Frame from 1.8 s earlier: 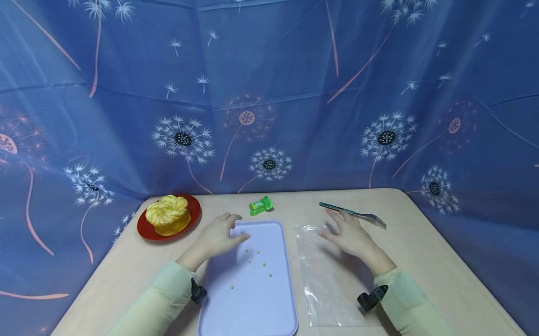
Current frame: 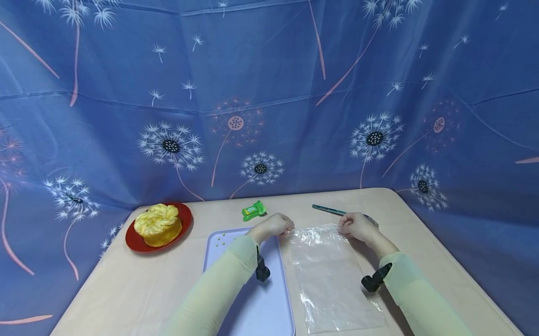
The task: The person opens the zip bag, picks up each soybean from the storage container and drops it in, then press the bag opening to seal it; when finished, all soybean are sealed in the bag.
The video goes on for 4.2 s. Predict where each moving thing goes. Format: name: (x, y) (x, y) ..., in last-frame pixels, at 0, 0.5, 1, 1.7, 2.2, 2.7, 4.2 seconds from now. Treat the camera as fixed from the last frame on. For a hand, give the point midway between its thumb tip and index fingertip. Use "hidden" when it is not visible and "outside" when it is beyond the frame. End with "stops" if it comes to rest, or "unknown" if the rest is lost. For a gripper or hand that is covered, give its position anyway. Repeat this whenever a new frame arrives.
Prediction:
left hand: (299, 228) (301, 235) (299, 237) (316, 237) (315, 238) (315, 245) (309, 248)
right hand: (345, 232) (344, 228) (330, 228) (324, 230) (324, 230) (323, 226) (329, 235)

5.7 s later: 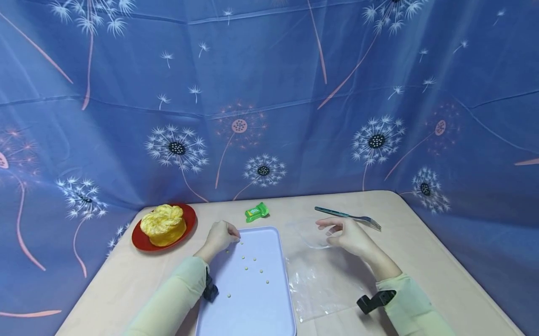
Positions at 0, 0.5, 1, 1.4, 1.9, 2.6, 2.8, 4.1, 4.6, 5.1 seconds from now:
soybean: (238, 240) (264, 225) (294, 220) (302, 219) hidden hidden hidden hidden hidden hidden
soybean: (227, 235) (227, 235) (227, 235) (227, 235) (227, 235) hidden hidden (230, 235) (267, 220) (294, 222)
left hand: (243, 240) (268, 227) (300, 221) (308, 220) (313, 230) (268, 214) (244, 221) (240, 232) (272, 221) (300, 223)

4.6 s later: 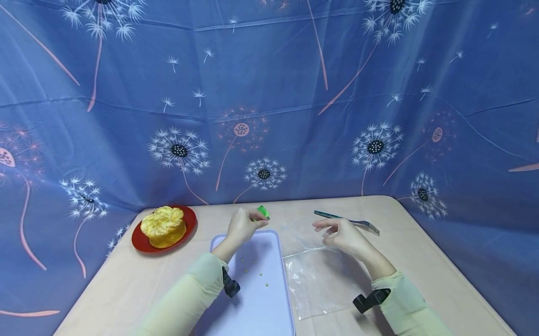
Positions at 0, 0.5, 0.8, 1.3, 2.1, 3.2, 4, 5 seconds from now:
soybean: (268, 221) (295, 224) (300, 229) hidden hidden hidden hidden hidden
soybean: (254, 261) hidden hidden hidden (254, 262) (291, 228) hidden hidden
left hand: (272, 223) (300, 225) (306, 230) (283, 219) (260, 265) (296, 229) (295, 221) (228, 241)

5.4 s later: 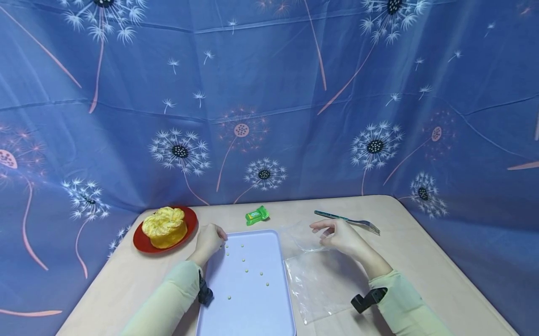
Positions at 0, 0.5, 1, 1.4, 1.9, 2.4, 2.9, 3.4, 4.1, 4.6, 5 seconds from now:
soybean: (223, 243) (239, 231) (281, 218) (300, 228) hidden hidden hidden hidden hidden hidden hidden
soybean: (242, 246) (242, 246) (242, 246) (242, 246) (242, 246) (242, 246) (242, 246) (244, 246) (270, 225) (296, 228) hidden
left hand: (228, 244) (240, 234) (286, 219) (307, 228) (292, 217) (251, 230) (245, 245) (248, 248) (275, 227) (301, 228) (301, 230)

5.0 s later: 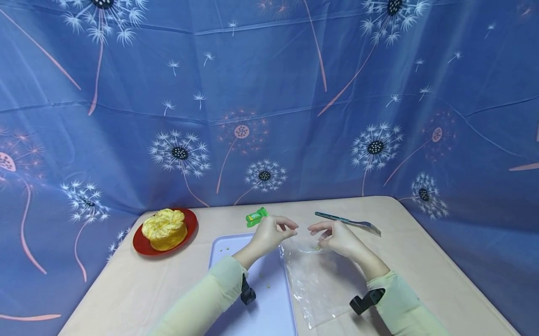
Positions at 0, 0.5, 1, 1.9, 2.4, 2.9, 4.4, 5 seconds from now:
soybean: (245, 262) (245, 262) (245, 262) (264, 237) (293, 231) hidden hidden hidden
left hand: (302, 232) (274, 238) (251, 263) (268, 239) (298, 232) (296, 230) (224, 252) (229, 241)

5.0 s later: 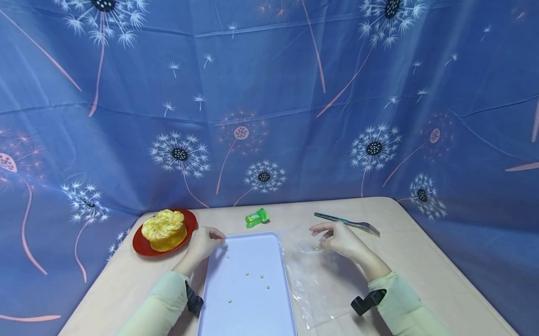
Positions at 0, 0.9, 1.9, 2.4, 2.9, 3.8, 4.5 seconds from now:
soybean: (224, 241) (298, 230) hidden hidden hidden hidden hidden
soybean: (227, 249) (227, 249) (227, 249) (227, 249) (228, 248) (289, 234) hidden
left hand: (228, 242) (304, 230) (243, 233) (230, 248) (232, 252) (294, 235) (287, 232)

